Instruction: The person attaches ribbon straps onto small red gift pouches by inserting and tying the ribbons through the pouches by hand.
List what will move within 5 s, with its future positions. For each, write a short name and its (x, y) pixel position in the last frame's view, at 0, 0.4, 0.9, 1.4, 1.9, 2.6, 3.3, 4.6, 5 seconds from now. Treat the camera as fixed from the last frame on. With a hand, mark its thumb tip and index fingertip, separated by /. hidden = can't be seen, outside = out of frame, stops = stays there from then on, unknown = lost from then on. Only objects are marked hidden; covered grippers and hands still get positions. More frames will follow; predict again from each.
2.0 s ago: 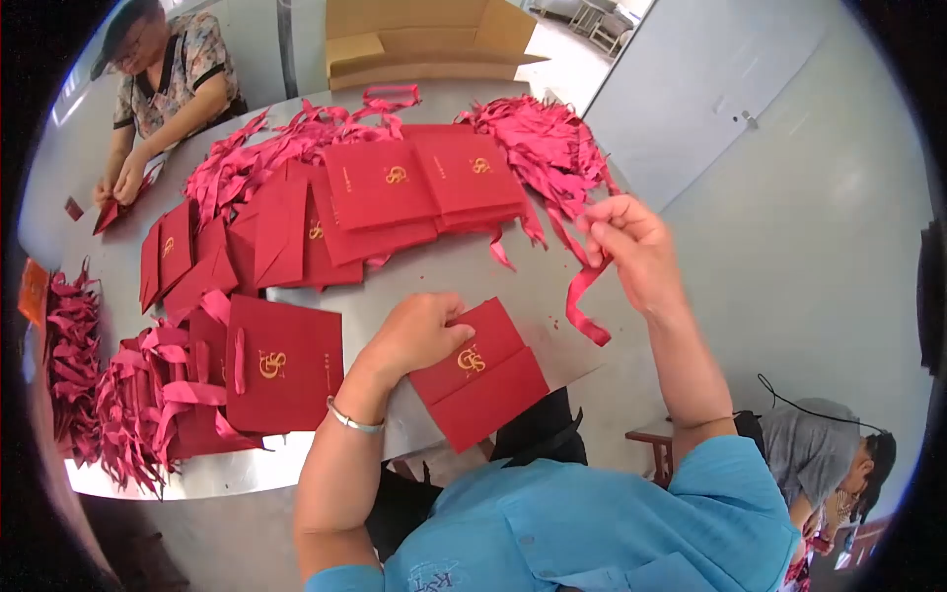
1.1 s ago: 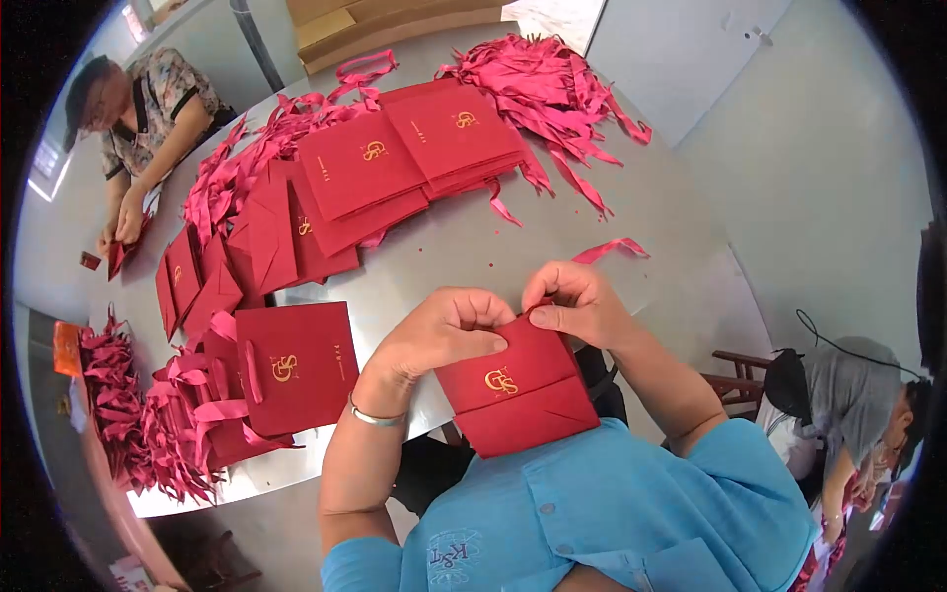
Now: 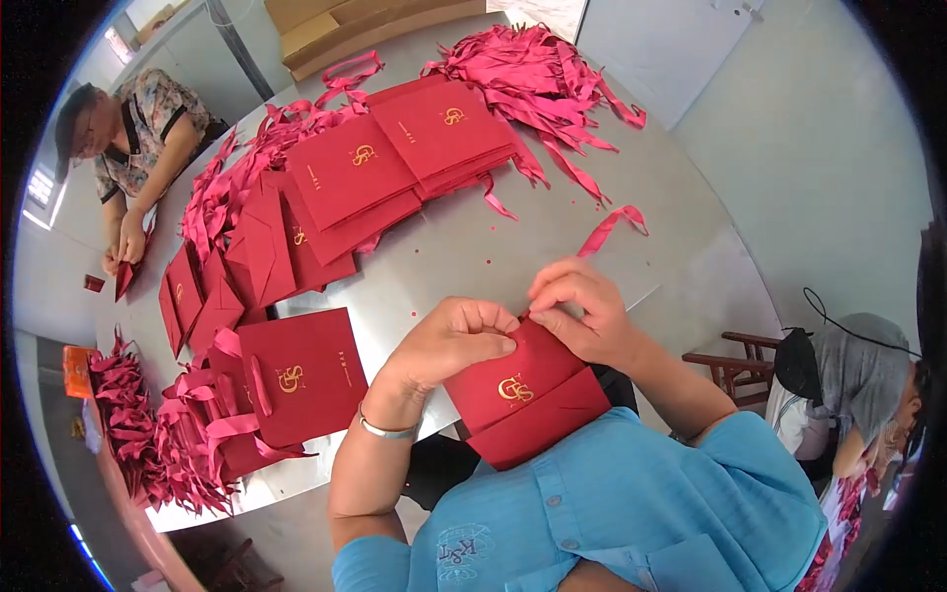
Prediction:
red gift pouch with gold logo: (525, 392) (522, 393) (520, 394) (517, 381) (516, 372) (517, 374) (512, 371) (528, 389) (522, 378)
pink satin ribbon: (593, 243) (596, 256) (588, 259) (591, 252) (597, 254) (620, 265) (611, 263) (578, 338) (549, 337)
left hand: (509, 351)/(522, 337) (506, 345)/(518, 338) (511, 350)/(523, 342) (505, 335)/(514, 328) (509, 336)/(516, 329) (509, 332)/(512, 325) (503, 319)/(512, 315) (526, 351)/(523, 341) (512, 328)/(510, 322)
right hand: (538, 309)/(543, 304) (530, 349)/(522, 327) (531, 359)/(533, 342) (546, 328)/(535, 325) (546, 323)/(541, 316) (541, 326)/(547, 328) (518, 306)/(518, 303) (535, 335)/(512, 319) (492, 237)/(498, 221)

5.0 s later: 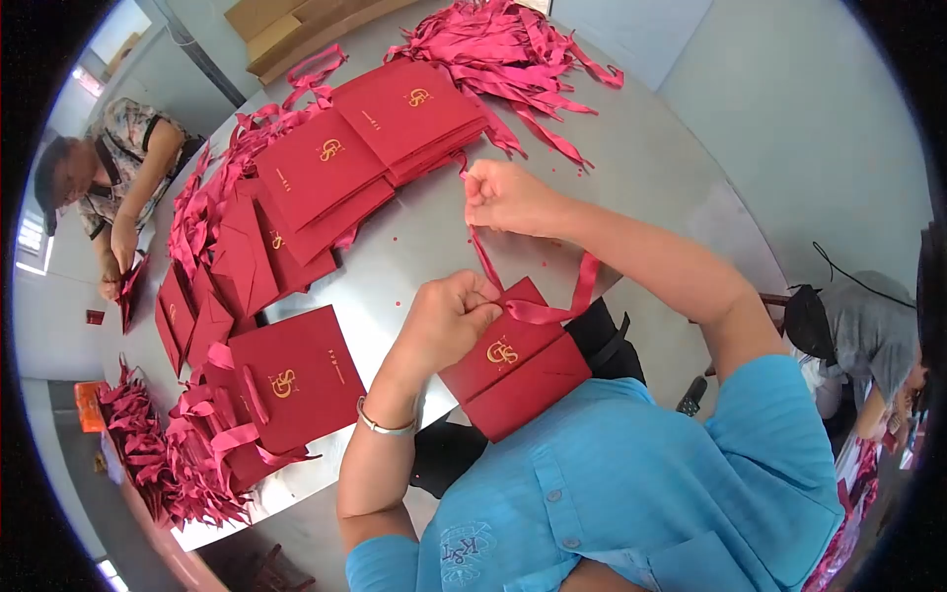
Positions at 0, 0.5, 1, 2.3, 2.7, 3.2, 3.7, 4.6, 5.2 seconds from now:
pink satin ribbon: (539, 314) (533, 308) (538, 301) (507, 320) (507, 321) (505, 323) (509, 374) (516, 276) (508, 311)
left hand: (498, 308)/(494, 303) (491, 306)/(490, 289) (491, 304)/(497, 282) (488, 302)/(490, 296) (488, 299)/(488, 293) (486, 298)/(485, 292) (493, 297)/(486, 291) (487, 297)/(485, 292) (477, 310)/(485, 294)
right hand: (469, 215)/(473, 199) (515, 229)/(517, 218) (569, 302)/(573, 293) (458, 225)/(467, 223) (445, 230)/(464, 223) (457, 230)/(467, 216) (513, 365)/(502, 375) (529, 262)/(507, 199) (495, 268)/(496, 262)

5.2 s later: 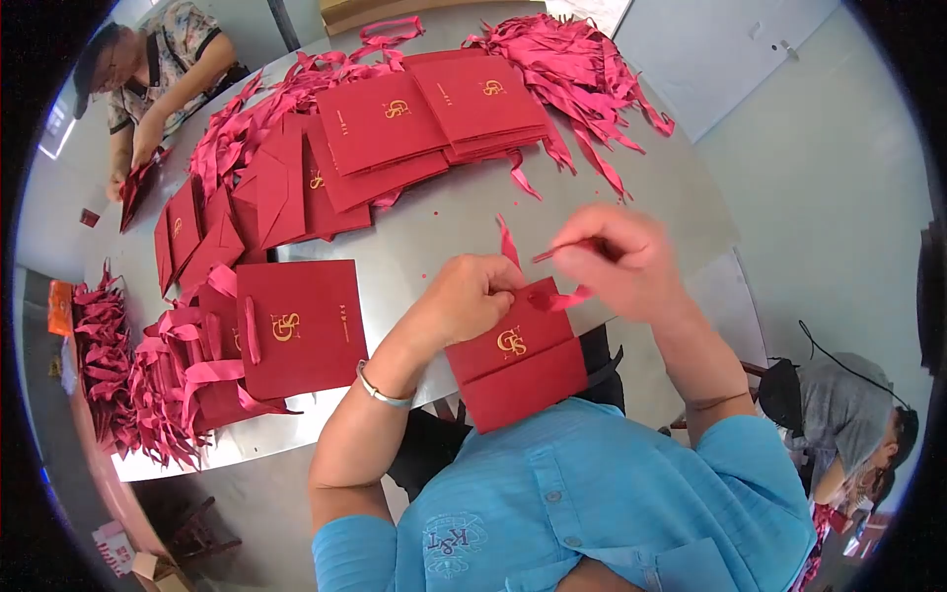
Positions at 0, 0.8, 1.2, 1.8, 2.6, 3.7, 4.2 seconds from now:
red gift pouch with gold logo: (516, 354) (527, 349) (541, 341) (553, 354) (569, 352) (564, 354) (550, 316)
pink satin ribbon: (561, 300) (563, 310) (578, 304) (595, 309) (613, 308) (602, 315) (554, 238)
left hand: (505, 300)/(515, 287) (490, 313)/(498, 294) (488, 315)/(501, 299) (493, 324)/(508, 313) (520, 319)/(540, 306) (539, 335)/(537, 332) (511, 284)/(504, 284)
right hand: (559, 258)/(560, 253) (542, 291)/(541, 282) (557, 276)/(557, 268) (575, 282)/(576, 276) (593, 286)/(599, 277) (579, 288)/(581, 284) (551, 273)/(544, 264)

